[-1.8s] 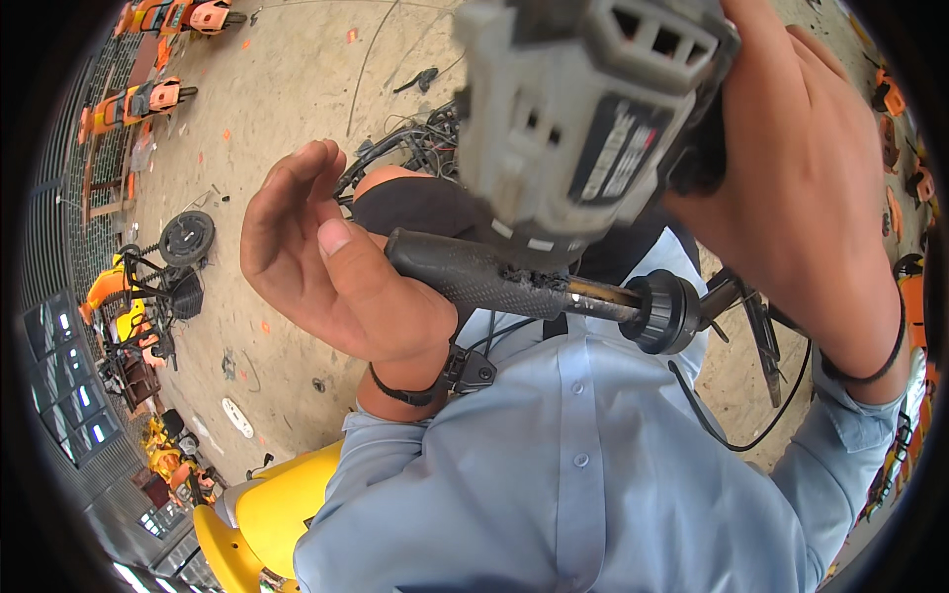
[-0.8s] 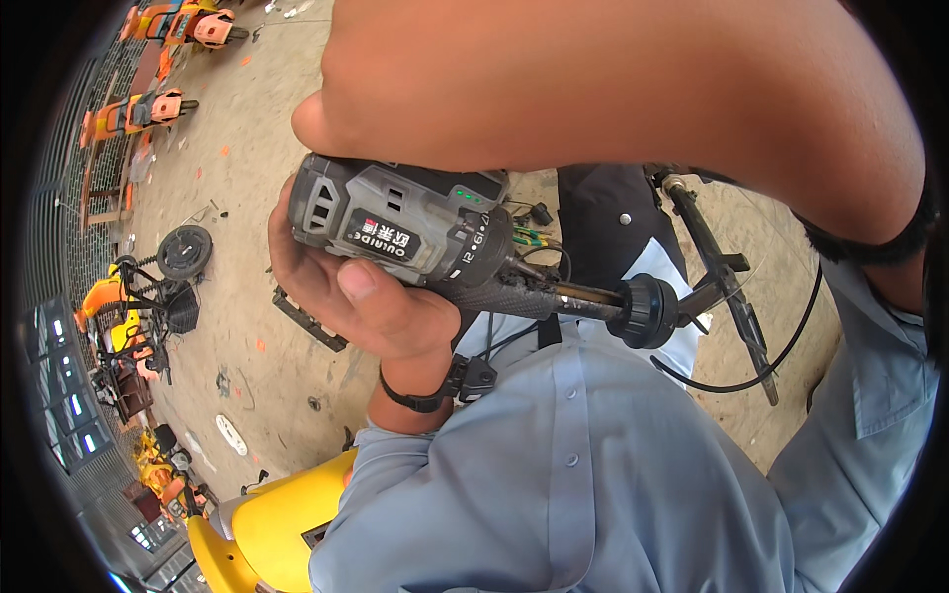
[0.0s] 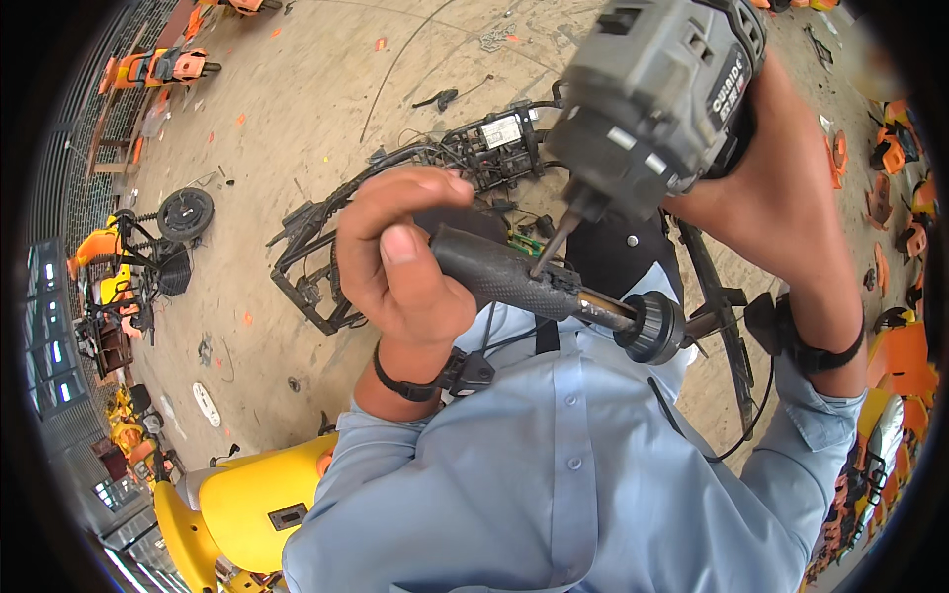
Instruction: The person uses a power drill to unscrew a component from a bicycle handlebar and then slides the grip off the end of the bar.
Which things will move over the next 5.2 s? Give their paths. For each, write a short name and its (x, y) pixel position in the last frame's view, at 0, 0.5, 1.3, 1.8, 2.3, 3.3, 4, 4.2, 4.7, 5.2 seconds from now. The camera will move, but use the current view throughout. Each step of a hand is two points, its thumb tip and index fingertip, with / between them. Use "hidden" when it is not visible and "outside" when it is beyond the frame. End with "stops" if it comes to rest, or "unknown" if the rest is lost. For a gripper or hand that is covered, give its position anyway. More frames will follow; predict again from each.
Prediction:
grey cordless power drill: (660, 96) (704, 117) (651, 144) (605, 141) (572, 137) (528, 130) (542, 113) (542, 114) (554, 123) (551, 130)
handlebar with black rubber grip: (512, 277) (534, 296) (516, 285) (511, 285) (511, 288) (506, 281) (512, 271) (517, 267) stops
left hand: (399, 235)/(425, 182) (491, 264)/(488, 265) (487, 265)/(477, 244) (493, 264)/(468, 239) (500, 261)/(475, 237) (470, 258)/(461, 243) (484, 246)/(459, 237) (489, 245)/(467, 234) stops
right hand: (659, 158)/(676, 43) (681, 172)/(708, 122) (670, 208)/(706, 119) (655, 201)/(686, 84) (667, 196)/(696, 94) (646, 181)/(679, 103) (668, 164)/(684, 101) (676, 163)/(696, 105) (684, 174)/(708, 119) (686, 173)/(710, 128)

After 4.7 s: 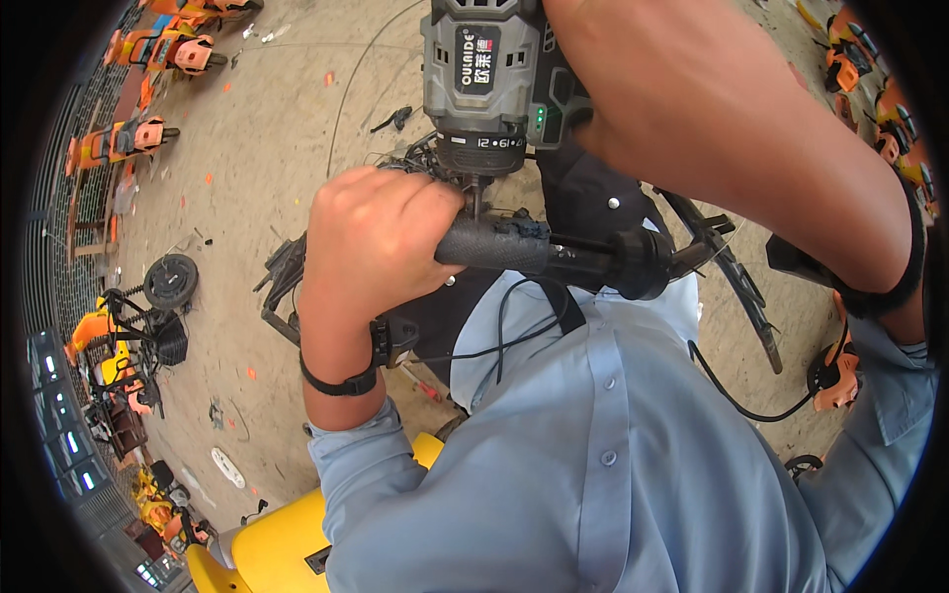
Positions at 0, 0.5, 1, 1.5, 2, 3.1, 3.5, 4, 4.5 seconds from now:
grey cordless power drill: (492, 74) (491, 81) (488, 92) (504, 95) (503, 116) (530, 123) (462, 149) (581, 31) (508, 127)
handlebar with black rubber grip: (497, 245) (492, 243) (488, 245) (491, 247) (494, 248) (496, 258) (516, 282) stops
left hand: (460, 225)/(437, 213) (461, 227)/(435, 211) (460, 228)/(432, 214) (457, 227)/(440, 208) (463, 231)/(426, 200) (480, 226)/(449, 157) (484, 354)/(372, 130) (523, 227)/(448, 6) (491, 140)/(492, 76)
right hand: (628, 86)/(635, 35) (630, 87)/(638, 39) (621, 105)/(636, 44) (628, 133)/(632, 55) (618, 129)/(585, 35) (612, 166)/(585, 46) (559, 111)/(538, 66) (491, 147)/(457, 96) (770, 303)/(798, 205)

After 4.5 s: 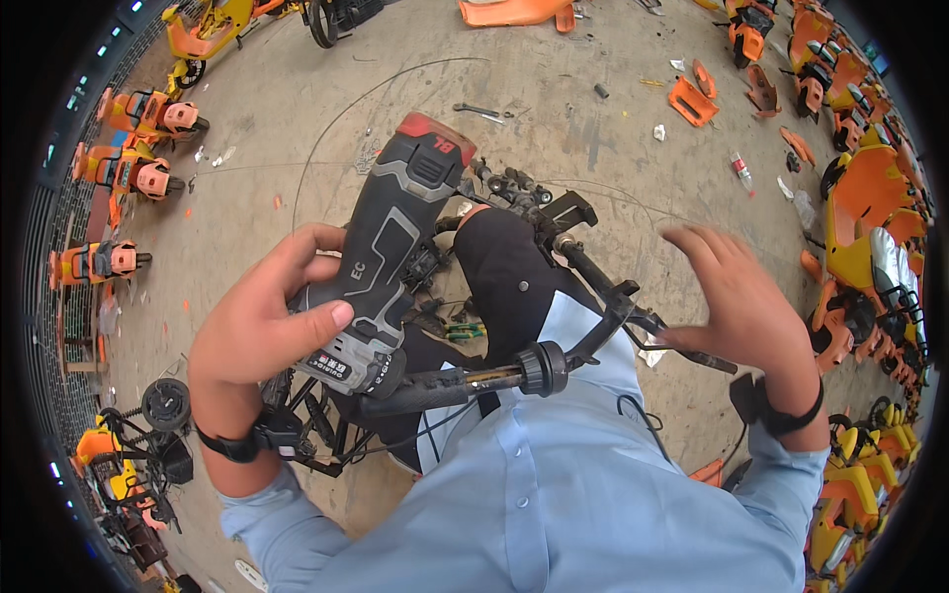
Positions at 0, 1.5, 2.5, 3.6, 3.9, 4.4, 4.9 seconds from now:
grey cordless power drill: (371, 289) (342, 329) (335, 344) (329, 351) (327, 348) (305, 338) (239, 248)
left hand: (353, 310)/(357, 244) (326, 334)/(395, 267) (297, 356)/(369, 265) (296, 348)/(358, 262) (289, 352)/(346, 263) (248, 346)/(296, 246) (215, 238)/(230, 195)
right hand: (673, 337)/(675, 236) (681, 345)/(676, 327) (684, 347)/(680, 330) (682, 346)/(680, 333) (683, 346)/(680, 332) (681, 345)/(682, 333) (668, 341)/(663, 303)

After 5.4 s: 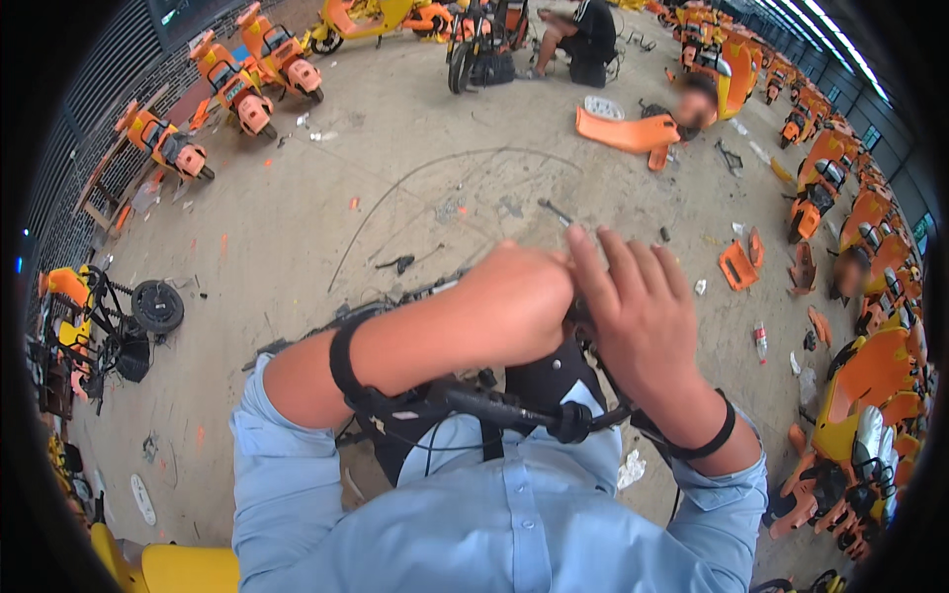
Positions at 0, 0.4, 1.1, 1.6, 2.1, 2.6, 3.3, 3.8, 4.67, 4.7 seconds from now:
grey cordless power drill: (579, 224) (708, 241) (644, 340) (607, 375) (595, 365) (573, 360) (464, 355) (460, 337) (442, 349) (442, 347)
left hand: (560, 320)/(578, 284) (441, 354)/(446, 318) (437, 376)/(450, 352) (443, 383)/(453, 367) (442, 388)/(442, 363) (441, 389)/(440, 362) (475, 398)/(355, 315) (469, 385)/(395, 294) (441, 377)/(371, 309) (439, 378)/(369, 310)
right hand: (604, 290)/(578, 230) (671, 293)/(668, 263) (633, 410)/(609, 352) (617, 425)/(593, 393) (638, 409)/(596, 373) (604, 407)/(566, 381) (511, 309)/(498, 295) (527, 291)/(530, 279) (487, 294)/(482, 278) (487, 294)/(481, 278)

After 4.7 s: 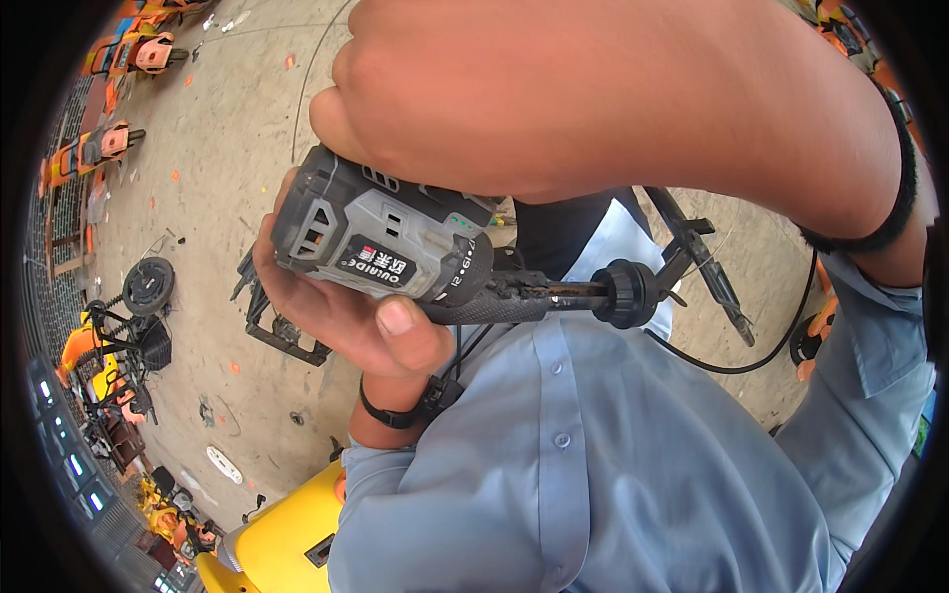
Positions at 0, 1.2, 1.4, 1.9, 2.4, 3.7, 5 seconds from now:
grey cordless power drill: (383, 237) (376, 249) (376, 242) (539, 160) (655, 215) (379, 232) (558, 181)
handlebar with black rubber grip: (497, 299) (497, 299) (497, 299) (475, 295) (471, 296) (492, 315) (479, 303)
left hand: (390, 305)/(262, 217) (369, 299)/(266, 237) (367, 289)/(268, 230) (362, 309)/(255, 263) (374, 296)/(328, 261) (357, 332)/(340, 356) (391, 313)/(380, 299)
right hand: (440, 110)/(418, 86) (477, 101)/(423, 64) (496, 101)/(444, 62) (638, 142)/(616, 82) (695, 216)/(719, 150) (473, 148)/(396, 116) (611, 223)/(584, 85)

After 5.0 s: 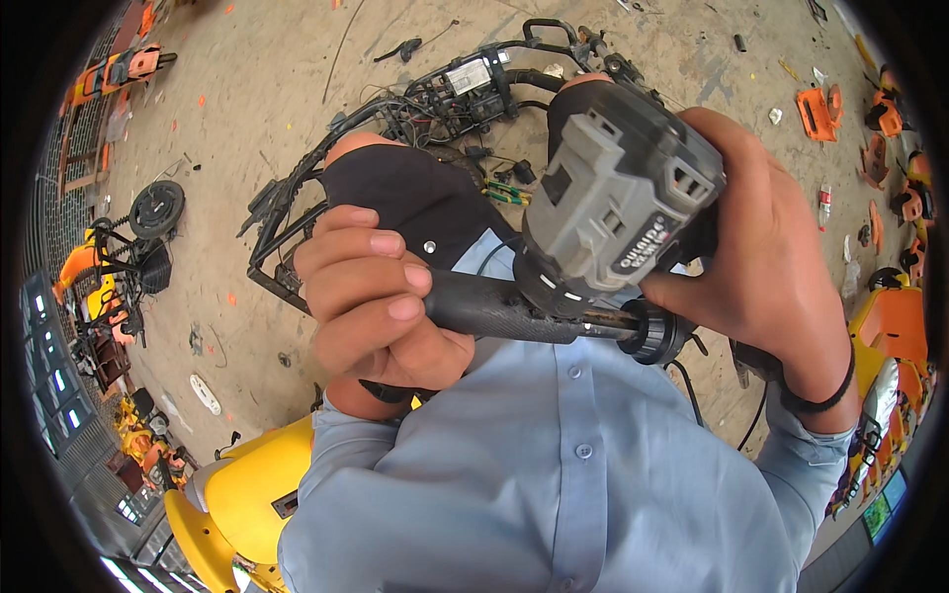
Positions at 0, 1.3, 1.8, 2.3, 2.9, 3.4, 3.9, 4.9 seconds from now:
grey cordless power drill: (615, 200) (609, 174) (606, 174) (605, 172) (689, 116) (623, 128) (623, 132) (616, 100)
left hand: (408, 314)/(399, 301) (414, 351)/(331, 267) (417, 357)/(331, 265) (416, 335)/(343, 252) (391, 295)/(349, 243) (387, 307)/(346, 242) (397, 324)/(360, 228) (372, 336)/(324, 257)
right hand: (655, 254)/(674, 109) (609, 191)/(657, 59) (597, 179)/(655, 56) (601, 189)/(657, 66) (687, 199)/(754, 22) (647, 200)/(701, 14) (654, 194)/outside (706, 188)/outside

